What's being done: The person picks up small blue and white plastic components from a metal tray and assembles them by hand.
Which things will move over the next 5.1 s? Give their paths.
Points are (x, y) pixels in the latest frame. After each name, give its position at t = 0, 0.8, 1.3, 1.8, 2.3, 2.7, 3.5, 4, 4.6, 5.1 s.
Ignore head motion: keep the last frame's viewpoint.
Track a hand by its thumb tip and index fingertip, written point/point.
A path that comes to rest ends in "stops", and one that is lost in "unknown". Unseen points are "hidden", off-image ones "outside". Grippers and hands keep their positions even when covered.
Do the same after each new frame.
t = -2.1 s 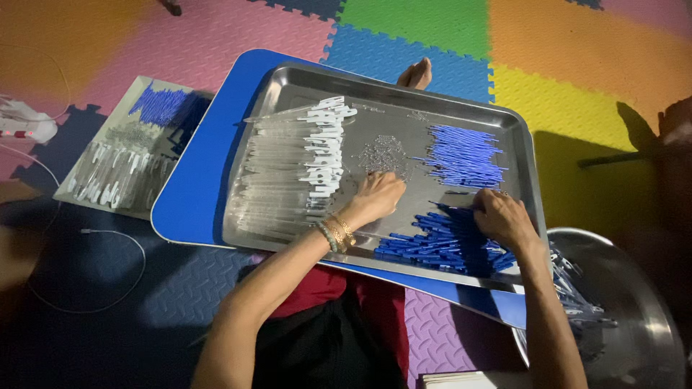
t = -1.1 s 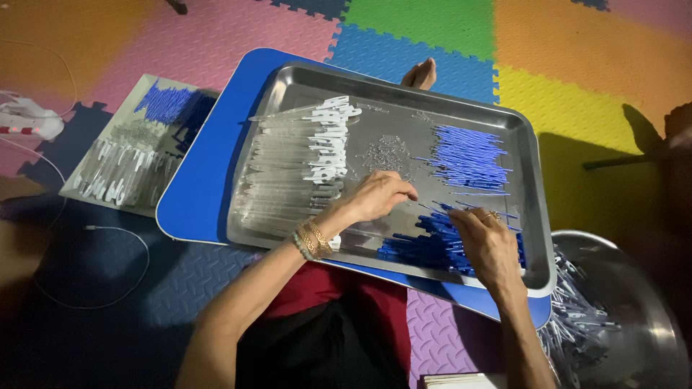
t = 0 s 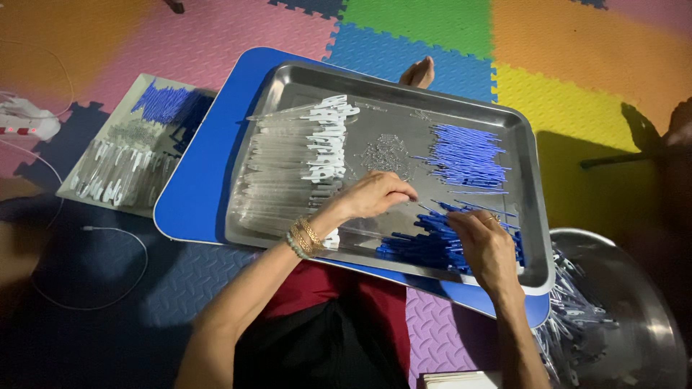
thin blue ink refill: (434, 212) (435, 212) (418, 217) hidden hidden hidden (367, 222) (367, 217) hidden hidden
clear pen barrel with white clip: hidden hidden hidden hidden hidden hidden hidden (328, 215) (387, 225) (396, 225)
left hand: (408, 198)/(418, 200) (407, 200)/(418, 202) (409, 215)/(420, 212) (404, 205)/(410, 199) (417, 236)/(426, 237) (310, 212)/(314, 194) (306, 211)/(308, 211) (326, 217)/(329, 213) (385, 231)/(392, 223) (402, 231)/(405, 206)
right hand: (451, 222)/(446, 217) (455, 223)/(449, 216) (432, 231)/(424, 221) (456, 232)/(448, 227) (433, 243)/(417, 239) (437, 244)/(426, 240) (383, 229)/(375, 227) (393, 222)/(382, 223) (414, 223)/(409, 208) (472, 199)/(473, 198)

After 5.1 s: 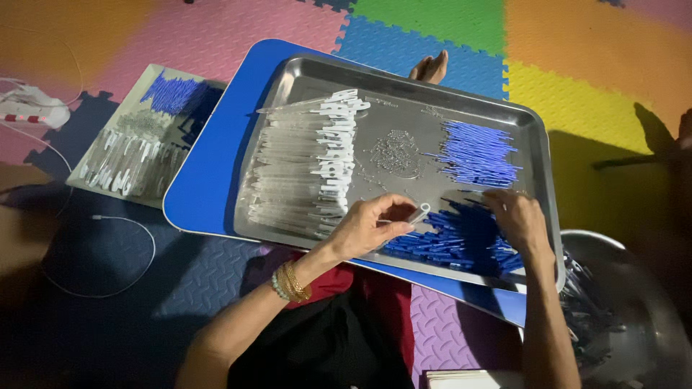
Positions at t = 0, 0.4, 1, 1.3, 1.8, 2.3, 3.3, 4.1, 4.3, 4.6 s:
clear pen barrel with white clip: (407, 221) (405, 222) (433, 222) (432, 232) (430, 234) (426, 230) (426, 234) (428, 225) stops
dark blue pen plunger: hidden hidden (478, 204) (469, 215) (464, 226) (462, 220) stops
left hand: (413, 228)/(416, 203) (416, 221)/(422, 202) (433, 228)/(450, 205) (431, 244)/(450, 219) (427, 246)/(450, 220) (422, 230)/(446, 213) (421, 248)/(439, 218) (424, 238)/(434, 218) stops
right hand: (482, 198)/(483, 196) (487, 213)/(490, 210) (489, 218)/(487, 214) (481, 225)/(477, 222) (487, 229)/(473, 224) (500, 210)/(488, 202) (496, 211)/(489, 196) (483, 213)/(489, 212) (482, 209)/(497, 208) (478, 209)/(492, 212)

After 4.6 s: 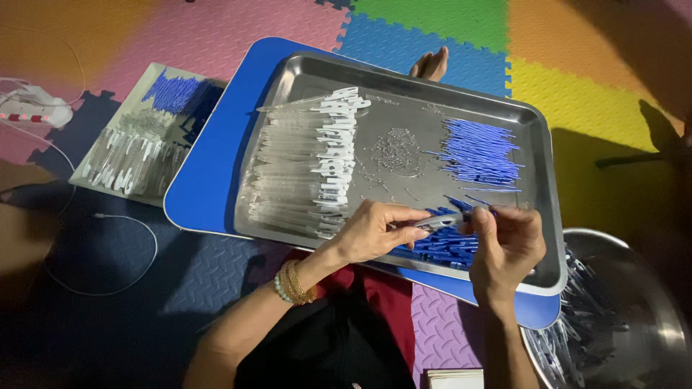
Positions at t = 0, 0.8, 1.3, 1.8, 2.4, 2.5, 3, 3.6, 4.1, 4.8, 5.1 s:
clear pen barrel with white clip: (426, 223) (428, 222) (430, 225) (432, 226) (440, 228) (440, 227) (438, 230) (440, 230) (435, 229) (490, 259) (620, 310)
left hand: (423, 234)/(433, 214) (424, 234)/(434, 214) (422, 236)/(434, 217) (422, 239)/(435, 217) (430, 242)/(443, 221) (430, 241)/(442, 220) (429, 239)/(442, 222) (430, 241)/(444, 223) (430, 246)/(437, 224) (440, 250)/(446, 218) (414, 239)/(419, 220)
right hand: (478, 208)/(493, 210) (481, 207)/(491, 208) (484, 209)/(497, 211) (488, 209)/(500, 213) (485, 227)/(489, 222) (481, 225)/(485, 220) (482, 221)/(482, 231) (481, 224)/(493, 212) (472, 230)/(475, 216) (534, 260)/(525, 247) (615, 303)/(611, 319)

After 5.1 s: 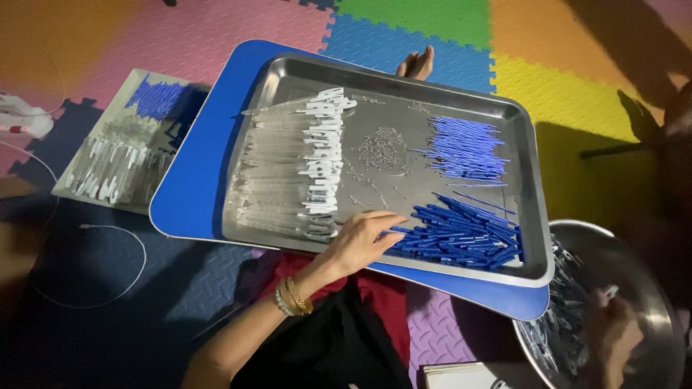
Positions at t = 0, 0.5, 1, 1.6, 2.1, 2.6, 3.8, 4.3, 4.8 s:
thin blue ink refill: (477, 185) (477, 185) (459, 189) (438, 199) (431, 203) (429, 205) (374, 164) (351, 132) (388, 144)
clear pen barrel with white clip: hidden hidden hidden hidden hidden hidden hidden (369, 192) (389, 195)
left hand: (402, 236)/(406, 216) (380, 217)/(388, 205) (389, 196)/(393, 197) (405, 195)/(405, 197) (412, 201)/(413, 203) (415, 206)/(419, 214) (356, 195)/(362, 183) (366, 178)/(365, 170) (391, 191)/(393, 179)
right hand: (601, 290)/(597, 306) (486, 210)/(487, 206) (470, 196)/(474, 190) (461, 212)/(449, 206) (460, 215)/(448, 210) (450, 216)/(440, 212) (326, 228)/(336, 221) (384, 195)/(394, 181) (386, 199)/(415, 188)

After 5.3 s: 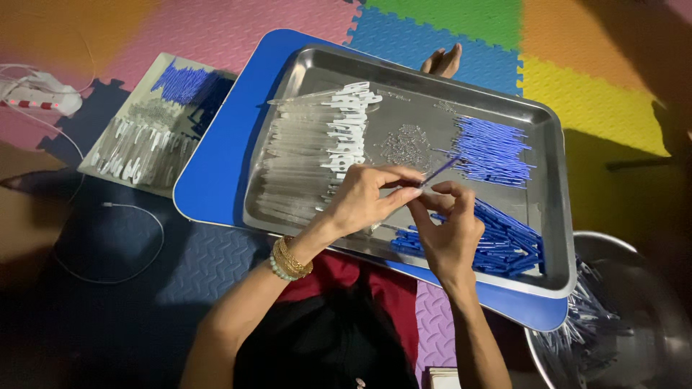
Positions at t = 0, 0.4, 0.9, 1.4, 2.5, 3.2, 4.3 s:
thin blue ink refill: (438, 172) (449, 163) (412, 187) hidden hidden hidden hidden
clear pen barrel with white clip: (417, 193) (409, 191) (397, 199) (395, 193) (412, 191) (419, 199) (428, 227)
dark blue pen plunger: hidden hidden hidden (465, 201) (442, 211) (455, 212) (472, 220)
left hand: (418, 191)/(423, 183) (416, 189)/(420, 183) (405, 221)/(412, 183) (401, 203)/(410, 179) (433, 200)/(436, 195) (438, 208)/(443, 200) (430, 238)/(446, 227)
right hand: (409, 197)/(438, 189) (407, 196)/(434, 188) (400, 198)/(429, 187) (466, 209)/(470, 204) (446, 223)/(449, 214) (477, 220)/(478, 210) (495, 219)/(492, 206)

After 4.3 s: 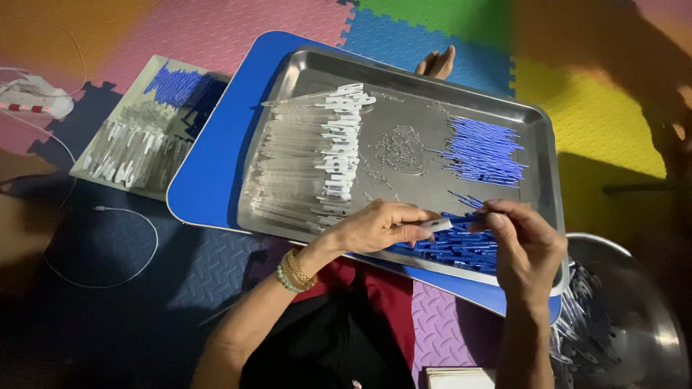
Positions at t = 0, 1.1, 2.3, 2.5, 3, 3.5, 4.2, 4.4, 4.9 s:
dark blue pen plunger: (467, 219) (471, 220) (474, 223) (476, 225) (503, 227) (480, 229) (473, 228) (469, 224) (467, 224)
left hand: (425, 238)/(441, 226) (424, 234)/(433, 218) (424, 235)/(433, 219) (422, 235)/(433, 218) (419, 232)/(430, 218) (417, 235)/(431, 223) (413, 238)/(424, 221) stops
right hand: (490, 218)/(486, 205) (491, 218)/(498, 219) (493, 215)/(498, 228) (492, 216)/(499, 230) (527, 220)/(529, 229) (500, 222)/(507, 230) (493, 218)/(494, 230) (491, 215)/(494, 224) (493, 223)/(494, 213)

